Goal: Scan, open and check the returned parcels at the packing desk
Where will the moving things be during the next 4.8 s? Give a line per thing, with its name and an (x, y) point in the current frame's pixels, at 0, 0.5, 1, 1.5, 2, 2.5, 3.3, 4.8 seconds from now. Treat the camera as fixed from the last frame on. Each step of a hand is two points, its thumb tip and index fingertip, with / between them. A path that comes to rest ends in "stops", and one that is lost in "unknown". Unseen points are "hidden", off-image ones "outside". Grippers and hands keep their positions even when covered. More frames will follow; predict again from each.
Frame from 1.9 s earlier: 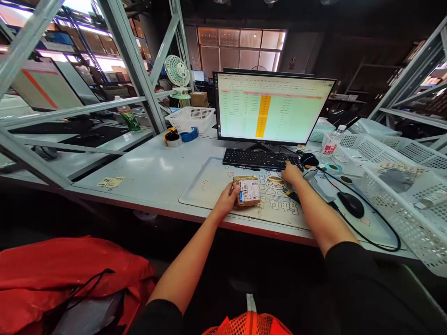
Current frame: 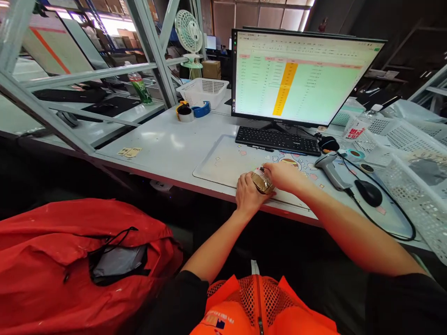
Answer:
small cardboard parcel: (262, 181) (264, 178) (270, 189) (267, 188) (263, 184) (264, 186) (263, 186) (265, 190)
black and yellow utility knife: (291, 181) (299, 193) (306, 209) (310, 218) (315, 223) (300, 213) (273, 183) (323, 200)
left hand: (274, 193)/(254, 172) (275, 193)/(251, 173) (268, 205)/(262, 178) (269, 198)/(265, 171) (259, 197)/(257, 171) (261, 203)/(260, 169) (263, 202)/(259, 172) (267, 181)/(267, 179)
right hand: (266, 171)/(266, 174) (302, 192)/(302, 195) (291, 187)/(283, 184) (292, 197)/(283, 194) (298, 201)/(290, 195) (286, 193)/(277, 189) (278, 187)/(273, 186) (271, 200)/(273, 189)

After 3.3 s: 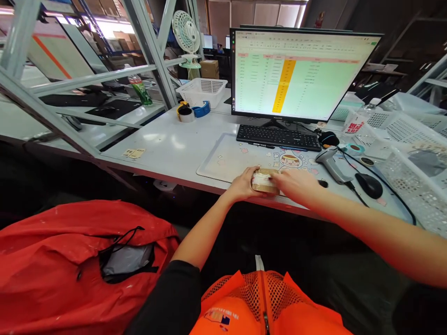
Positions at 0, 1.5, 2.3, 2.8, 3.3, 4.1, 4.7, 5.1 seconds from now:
small cardboard parcel: (265, 181) (267, 186) (265, 180) (268, 182) (265, 178) (258, 179) (268, 175) (274, 174)
black and yellow utility knife: (275, 177) (330, 195) stops
left hand: (265, 197)/(261, 168) (268, 177)/(268, 175) (259, 162)/(260, 162) (267, 196)/(271, 178) (263, 196)/(271, 182) (261, 199)/(265, 195) (265, 189)/(271, 180) (268, 188)/(265, 185)
right hand: (279, 181)/(274, 181) (273, 195)/(275, 185) (278, 194)/(275, 194) (269, 175)/(268, 177) (265, 178)/(267, 173) (261, 185)/(263, 174) (279, 168)/(271, 165) (278, 167)/(277, 169)

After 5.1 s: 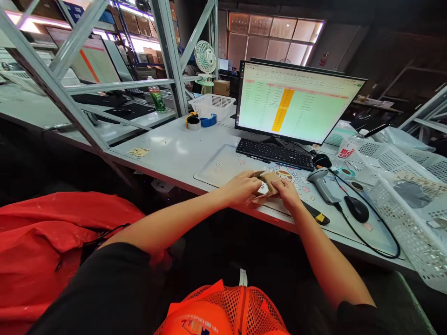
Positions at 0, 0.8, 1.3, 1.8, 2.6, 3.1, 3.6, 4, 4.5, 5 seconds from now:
small cardboard parcel: (265, 186) (262, 180) (261, 184) (260, 185) (286, 191) hidden hidden hidden hidden hidden
round metal tin base: hidden (259, 182) (259, 183) (257, 189) (235, 180) (252, 185) (266, 189) (262, 185) (260, 169) (264, 174)
round pink tin lid: hidden hidden hidden hidden (235, 184) (252, 185) (267, 187) (267, 179) (264, 168) (268, 172)
left hand: (258, 198)/(255, 195) (252, 189)/(256, 172) (252, 190)/(254, 181) (251, 192)/(255, 183) (233, 186)/(227, 185) unknown
right hand: (271, 179)/(270, 182) (274, 170)/(279, 178) (266, 181)/(268, 178) (264, 187)/(265, 175) (292, 188)/(293, 184) unknown

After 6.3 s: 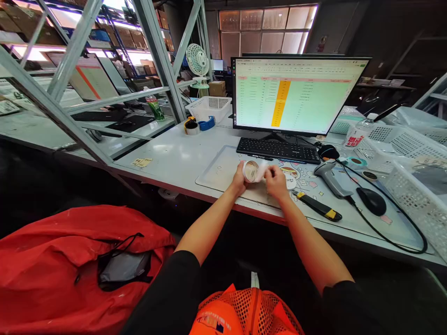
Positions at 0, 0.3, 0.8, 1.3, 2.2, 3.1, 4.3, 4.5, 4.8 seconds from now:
round metal tin base: (251, 171) (252, 173) (251, 174) (254, 173) (260, 176) (262, 174) (259, 175) (253, 179) (249, 176)
round pink tin lid: (288, 182) (279, 174) (285, 181) (277, 175) (263, 177) (286, 186) (290, 193) (284, 185) (276, 184)
round beige foam pad: hidden hidden hidden hidden hidden (288, 186) (291, 193) (286, 185) (278, 184)
pink printed cloth: (262, 170) hidden hidden hidden hidden hidden (271, 206) (278, 222) (278, 222)
left hand: (242, 161)/(253, 163) (243, 161)/(255, 163) (247, 161)/(258, 166) (247, 161)/(259, 164) (259, 167)/(267, 169) (262, 167)/(273, 163) (269, 170)/(268, 170) (257, 162)/(256, 165) (243, 165)/(249, 163)
right hand: (267, 170)/(266, 172) (282, 168)/(275, 169) (252, 170)/(250, 170) (272, 182)/(276, 169) (259, 183)/(261, 165) (303, 184)/(285, 167) (310, 182)/(282, 174) (303, 180)/(281, 173) (289, 176)/(280, 175)

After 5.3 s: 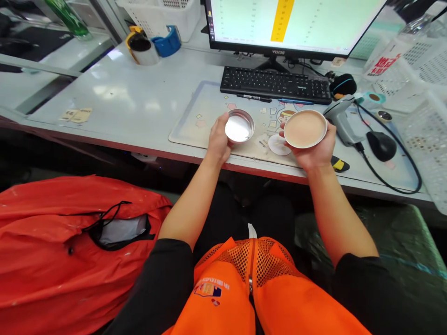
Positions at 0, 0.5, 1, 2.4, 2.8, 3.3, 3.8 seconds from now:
round pink tin lid: (305, 129) (313, 132) (277, 175) (248, 213) (246, 210) stops
round beige foam pad: (305, 129) (313, 132) (277, 174) (238, 213) (232, 213) (230, 210) (240, 210)
left hand: (226, 108)/(234, 114) (239, 119)/(231, 113) (257, 183)/(253, 166) (232, 216)/(234, 207) (228, 215)/(231, 205) (224, 212)/(229, 202) (226, 213)/(227, 201)
right hand: (330, 113)/(302, 113) (340, 117)/(308, 119) (305, 149)/(269, 157) (258, 194)/(236, 196) (248, 208)/(239, 196) (248, 207)/(240, 195) (248, 200)/(237, 196)

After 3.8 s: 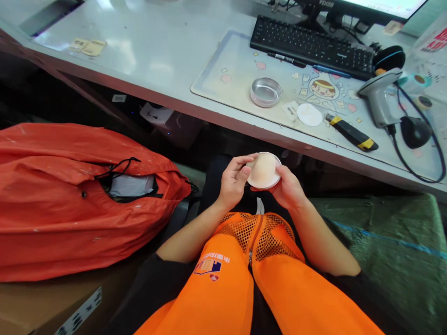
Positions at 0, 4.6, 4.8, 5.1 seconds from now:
round pink tin lid: (265, 171) (241, 63) (237, 74) (239, 74)
round beige foam pad: (263, 169) (242, 63) (238, 74) (239, 73)
pink printed cloth: hidden hidden (268, 174) (342, 96)
left hand: (251, 168)/(251, 159) (245, 40)/(235, 55) (236, 55)/(231, 61) (233, 60)/(231, 63)

